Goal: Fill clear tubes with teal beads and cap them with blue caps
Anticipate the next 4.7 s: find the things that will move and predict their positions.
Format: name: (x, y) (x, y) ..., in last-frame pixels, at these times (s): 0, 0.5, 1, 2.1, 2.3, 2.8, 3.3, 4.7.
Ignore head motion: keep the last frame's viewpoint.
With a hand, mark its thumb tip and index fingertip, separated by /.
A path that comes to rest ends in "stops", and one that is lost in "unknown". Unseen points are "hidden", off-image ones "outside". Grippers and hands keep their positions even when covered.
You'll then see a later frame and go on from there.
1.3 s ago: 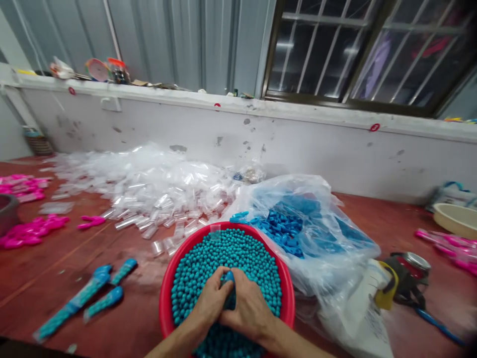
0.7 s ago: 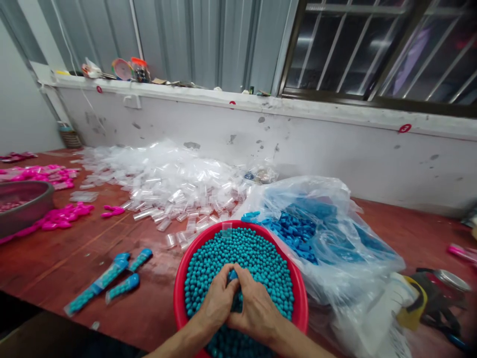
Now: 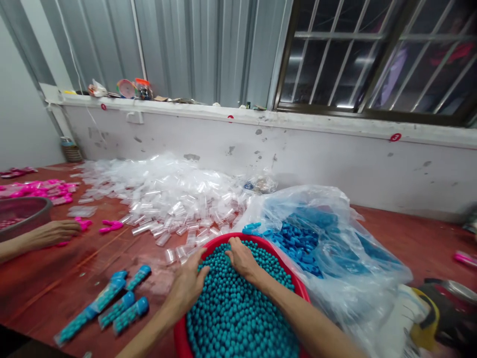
clear tube for teal beads: hidden hidden (253, 273) (243, 290) (242, 297) (243, 309) (241, 312) (246, 316)
blue cap: hidden hidden (268, 232) (262, 277) (247, 283) (245, 289) (243, 296) (243, 293)
left hand: (207, 265)/(208, 250) (223, 275)/(224, 275) (264, 277)/(265, 279) (252, 284)/(252, 285) (249, 288)/(248, 291) (248, 295)/(248, 284) (248, 299)/(248, 286) (246, 296)/(251, 290)
right hand: (228, 253)/(227, 247) (239, 244)/(238, 231) (264, 236)/(261, 229) (264, 282)/(256, 268) (259, 292)/(246, 275) (254, 294)/(245, 286) (253, 301)/(247, 312) (237, 331)/(238, 288)

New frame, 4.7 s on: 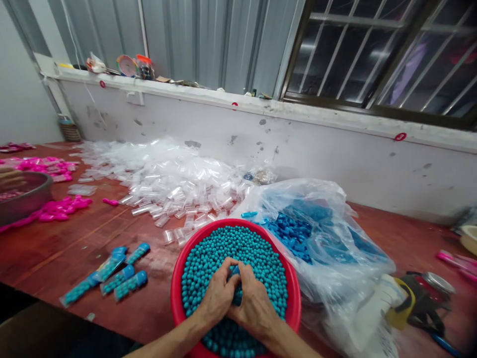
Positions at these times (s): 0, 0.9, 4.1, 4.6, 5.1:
bunch of empty clear tubes: hidden hidden (213, 211) (219, 211) (229, 207)
left hand: (238, 274)/(243, 269) (150, 259)/(149, 245) (198, 196)/(199, 196) unknown
right hand: (227, 304)/(231, 267) (233, 295)/(227, 280) unknown

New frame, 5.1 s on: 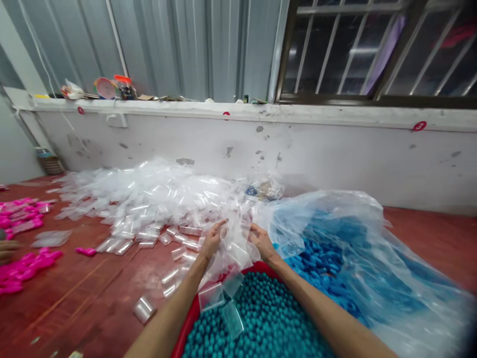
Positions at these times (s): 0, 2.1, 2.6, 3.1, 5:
bunch of empty clear tubes: (235, 247) (297, 314) stops
handful of blue caps: hidden (328, 254) (328, 254) (321, 262) hidden
right hand: (242, 231)/(238, 228) (273, 246)/(271, 238) (310, 241)/(306, 239) unknown

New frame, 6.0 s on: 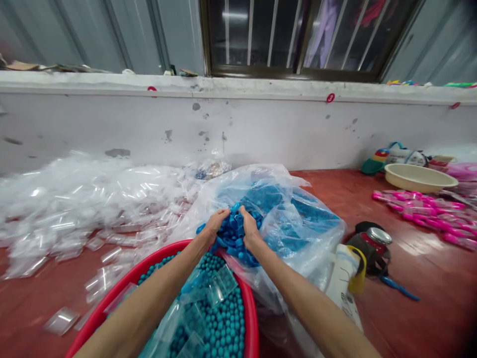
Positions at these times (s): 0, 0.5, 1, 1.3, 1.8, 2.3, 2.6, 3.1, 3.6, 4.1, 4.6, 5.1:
bunch of empty clear tubes: (186, 313) (186, 313) (186, 313) (186, 313) (186, 313) (151, 326) (146, 317) (142, 321) stops
handful of blue caps: (232, 229) (221, 243) (208, 260) (201, 256) (196, 271) stops
left hand: (232, 211)/(233, 213) (221, 230)/(220, 228) (204, 256)/(205, 255) (194, 259)/(203, 249) (188, 262)/(199, 244) outside/(195, 355) outside/(185, 336) outside (194, 349)/(200, 325) outside/(182, 346) outside/(178, 347) outside
right hand: (241, 208)/(234, 212) (227, 228)/(225, 231) (203, 266)/(207, 252) (190, 272)/(190, 254) (197, 265)/(190, 256) outside outside (215, 348)/(210, 347) (193, 317)/(190, 320) (197, 331)/(186, 322) outside (213, 309)/(215, 301)

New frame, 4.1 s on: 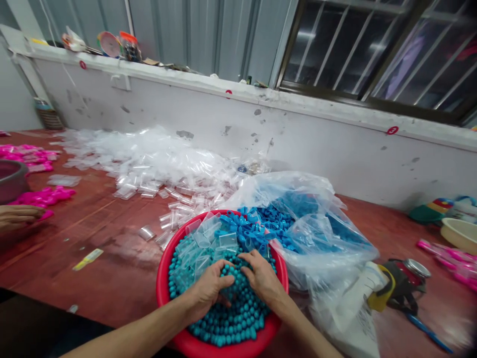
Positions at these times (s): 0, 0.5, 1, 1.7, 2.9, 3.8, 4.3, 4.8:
clear tube for teal beads: (227, 281) (224, 291) (221, 284) (221, 284) (221, 292) (223, 286) stops
left hand: (239, 276)/(236, 268) (234, 284)/(231, 269) (232, 278)/(227, 273) (232, 268)/(228, 272) (233, 281)/(228, 278) (231, 275)/(228, 271) (230, 274)/(228, 273) (232, 275)/(232, 271)
right hand: (245, 265)/(237, 258) (234, 289)/(233, 281) (257, 258)/(257, 254) (252, 269)/(247, 264) (251, 282)/(247, 286) (255, 269)/(249, 265) (238, 274)/(229, 266) (240, 277)/(229, 270)

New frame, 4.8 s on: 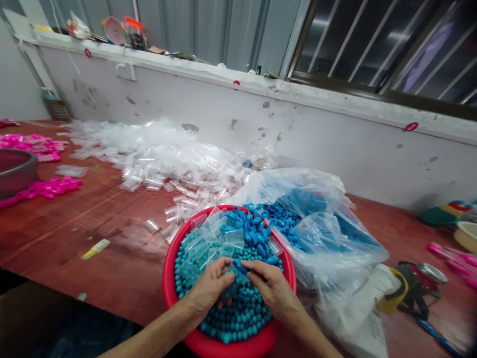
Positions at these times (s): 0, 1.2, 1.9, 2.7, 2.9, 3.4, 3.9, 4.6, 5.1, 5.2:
bunch of empty clear tubes: (209, 241) (209, 241) (209, 241) (209, 241) (209, 241) (209, 241) (209, 241) (217, 244) (218, 250) (217, 253)
clear tube for teal beads: (229, 283) (228, 282) (230, 287) (228, 286) (224, 288) (195, 260) (154, 245) stops
blue cap: (239, 266) (232, 268) (230, 267) (228, 267) (224, 267) (199, 245) (154, 237) stops
left hand: (239, 273)/(238, 269) (238, 270)/(236, 262) (236, 274)/(238, 253) (234, 274)/(238, 257) (231, 271)/(234, 264) (202, 251)/(201, 235) (146, 245)/(147, 233) (210, 260)/(210, 258) (216, 234)/(211, 242) (212, 226)/(209, 232)
right hand: (247, 275)/(236, 267) (242, 276)/(230, 275) (221, 316)/(233, 252) (222, 299)/(229, 253) (215, 300)/(225, 255) (237, 292)/(232, 274) (236, 284)/(234, 287) (217, 275)/(216, 265) (229, 263)/(225, 259) (237, 256)/(234, 247)

